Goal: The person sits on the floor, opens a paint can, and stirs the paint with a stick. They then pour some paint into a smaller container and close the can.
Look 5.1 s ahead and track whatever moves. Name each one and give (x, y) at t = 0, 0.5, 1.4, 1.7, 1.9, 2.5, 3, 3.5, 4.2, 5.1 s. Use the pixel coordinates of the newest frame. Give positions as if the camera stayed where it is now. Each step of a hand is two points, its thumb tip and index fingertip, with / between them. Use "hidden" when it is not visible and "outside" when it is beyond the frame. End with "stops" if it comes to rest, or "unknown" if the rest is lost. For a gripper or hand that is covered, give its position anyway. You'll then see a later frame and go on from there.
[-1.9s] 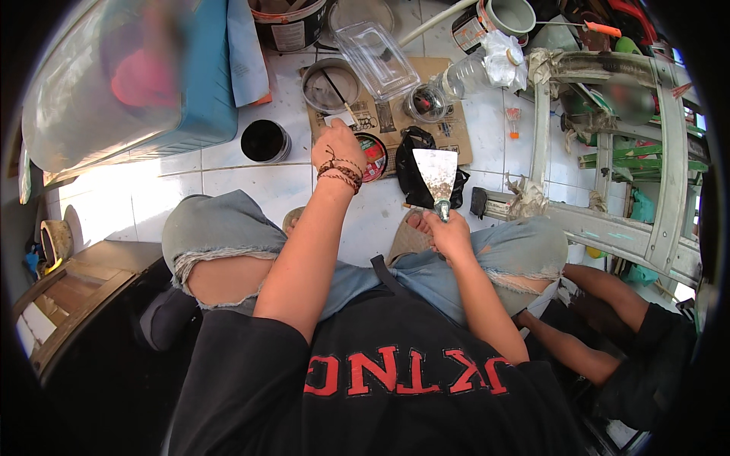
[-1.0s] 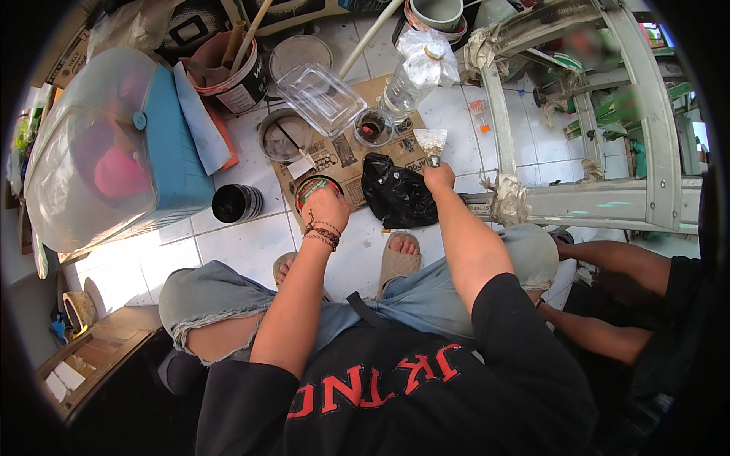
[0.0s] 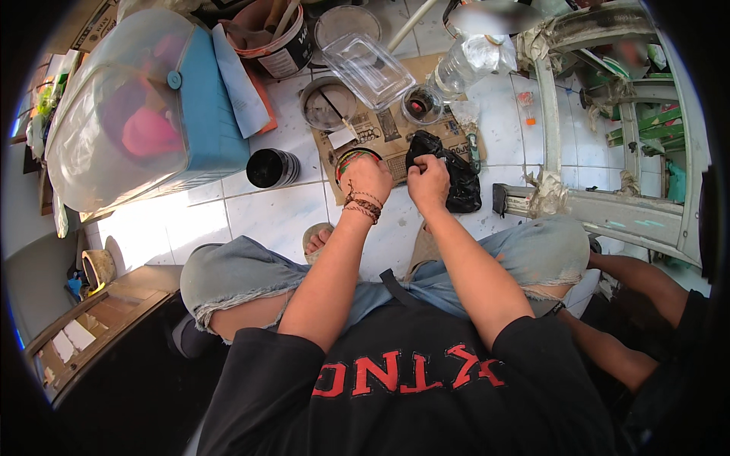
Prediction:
small can of black paint: (358, 169) (364, 168) (360, 172) (361, 172) (363, 171) (383, 161) (391, 161) stops
round paint can lid: (358, 164) (361, 163) (331, 171) (330, 173) (330, 169) (321, 164) (343, 176) stops
thin wooden stirring stick: (336, 112) (336, 112) (336, 112) (336, 112) (336, 112) (336, 112) (336, 112) (340, 106) (411, 124) (391, 152)
left hand: (381, 162)/(373, 171) (385, 162)/(378, 168) (325, 165)/(328, 174) (313, 170)/(317, 176) (307, 168)/(313, 174) (317, 172)/(320, 172) (333, 192)/(338, 191) (348, 198)/(345, 201) (395, 219)/(393, 218) (384, 220)/(381, 216)
right hand: (417, 168)/(421, 162) (361, 204)/(379, 159) (359, 197)/(382, 154) (358, 197)/(380, 154) (357, 197)/(380, 152) (370, 183)/(404, 147) (390, 211)/(403, 198) (360, 123)/(362, 111) (435, 123)/(434, 119) (402, 148)/(401, 145)

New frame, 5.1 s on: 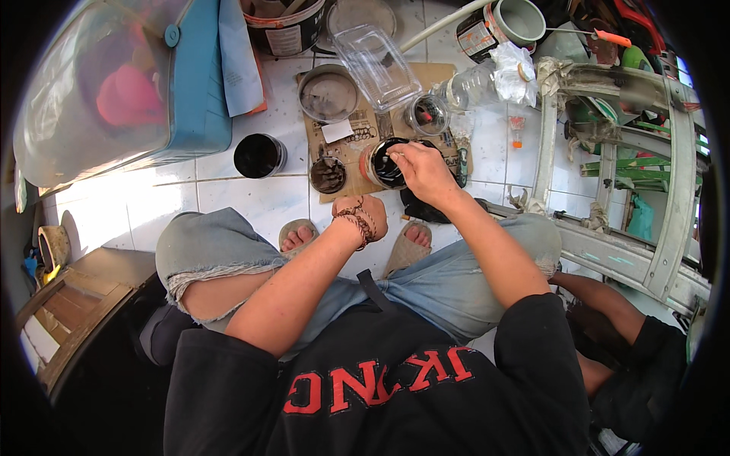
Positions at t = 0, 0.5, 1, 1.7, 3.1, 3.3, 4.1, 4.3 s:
thin wooden stirring stick: (391, 156) (392, 156) (389, 158) (400, 164) (393, 150) (397, 166) (433, 155) (433, 155)
left hand: (371, 223)/(366, 218) (364, 218)/(355, 217) (362, 207)/(349, 194) (367, 205)/(353, 175) (377, 212)/(356, 157) stops
right hand: (403, 154)/(401, 150) (396, 159)/(393, 153) (396, 161)/(394, 158) (403, 158)/(400, 157) (395, 156)/(394, 153) (399, 162)/(400, 163) (445, 151)/(442, 149) (443, 152)/(441, 149)

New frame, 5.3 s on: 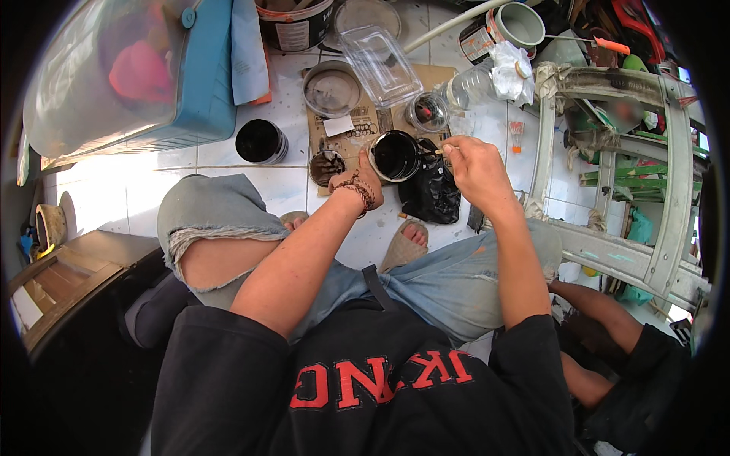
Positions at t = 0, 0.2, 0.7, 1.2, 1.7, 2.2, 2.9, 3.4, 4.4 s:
thin wooden stirring stick: (435, 153) (441, 152) (433, 154) (447, 142) (439, 148) (442, 151) (459, 145) (464, 138) (476, 141)
black cylindrical cup: (261, 141) (261, 141) (261, 141) (261, 141) (261, 141) (261, 141) (261, 141) (261, 141) (290, 131)
left hand: (374, 201)/(357, 152) (373, 199)/(358, 151) (368, 193)/(363, 150) (369, 194)/(359, 148) (369, 192)/(362, 148) (370, 197)/(361, 152) (379, 197)/(364, 150) (356, 190)/(340, 160) (304, 149)/(269, 139)
right hand: (450, 147)/(448, 145) (461, 144)/(462, 139) (442, 141)/(446, 142) (457, 130)/(466, 137) (451, 138)/(455, 138) (457, 148)/(453, 141) (486, 141)/(481, 138) (500, 131)/(492, 128) (513, 129)/(502, 129)

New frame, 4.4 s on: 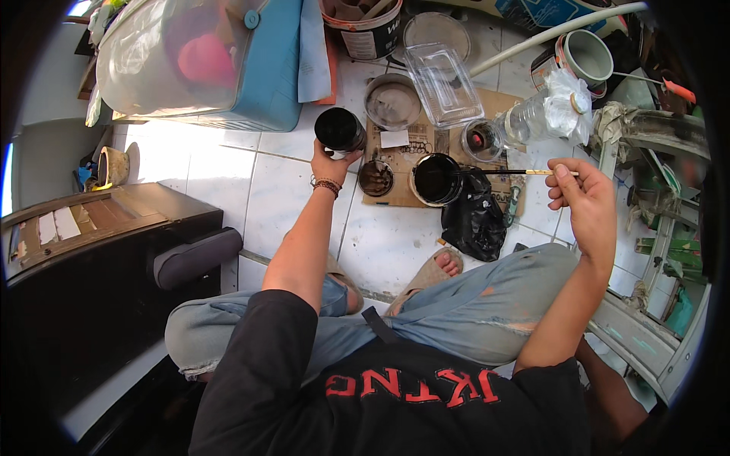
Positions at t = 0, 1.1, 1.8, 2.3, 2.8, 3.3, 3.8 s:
small can of black paint: (436, 180) (437, 175) (429, 163) (307, 153) (288, 136) (301, 126) (303, 124)
thin wooden stirring stick: (518, 172) (494, 173) (508, 152) (439, 58) (463, 63) (471, 76) (469, 80)
left hand: (360, 151)/(329, 135) (449, 211)/(418, 151) (444, 200)/(412, 145) (330, 194)/(288, 136) (297, 171)/(273, 118) (305, 160)/(285, 106) (303, 158)/(286, 106)
right hand: (559, 164)/(549, 164) (515, 169)/(514, 172) (579, 143)/(565, 156) (522, 59)/(508, 70) (545, 73)/(529, 80) (555, 88)/(540, 95) (552, 89)/(538, 98)

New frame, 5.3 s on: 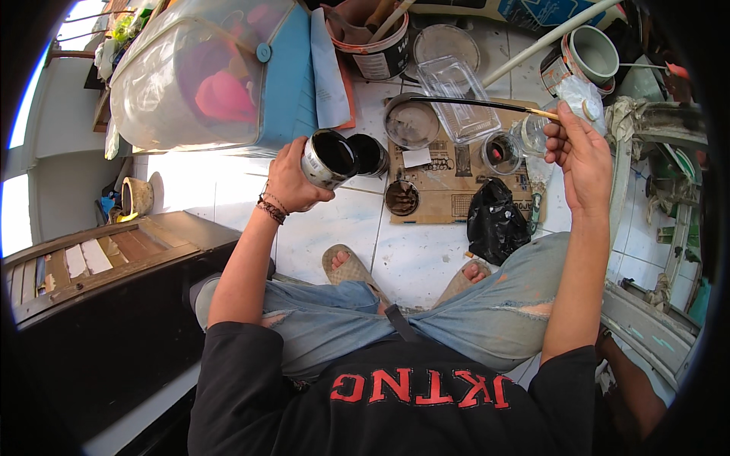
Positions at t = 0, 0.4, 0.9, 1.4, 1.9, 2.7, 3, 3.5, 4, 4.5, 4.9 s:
thin wooden stirring stick: hidden hidden (482, 105) (482, 105) (484, 105) (461, 113) (407, 131) (394, 141) stops

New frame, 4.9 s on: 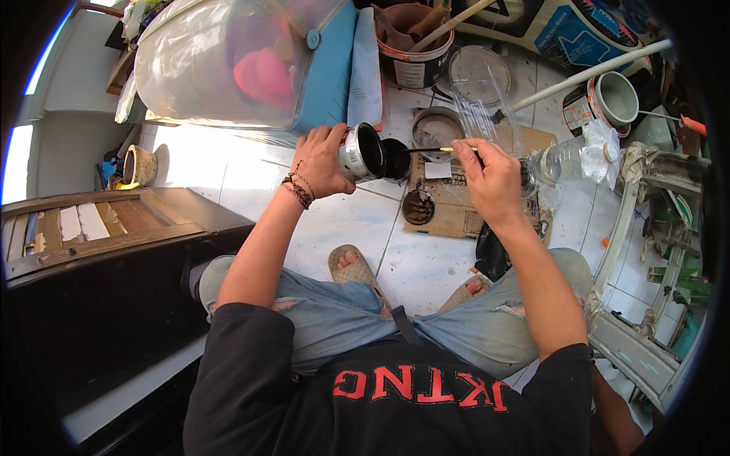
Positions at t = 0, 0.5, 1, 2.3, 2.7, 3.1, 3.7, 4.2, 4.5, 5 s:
thin wooden stirring stick: (431, 149) (432, 149) hidden (415, 141) (419, 136) (414, 138) (415, 144) (419, 149) stops

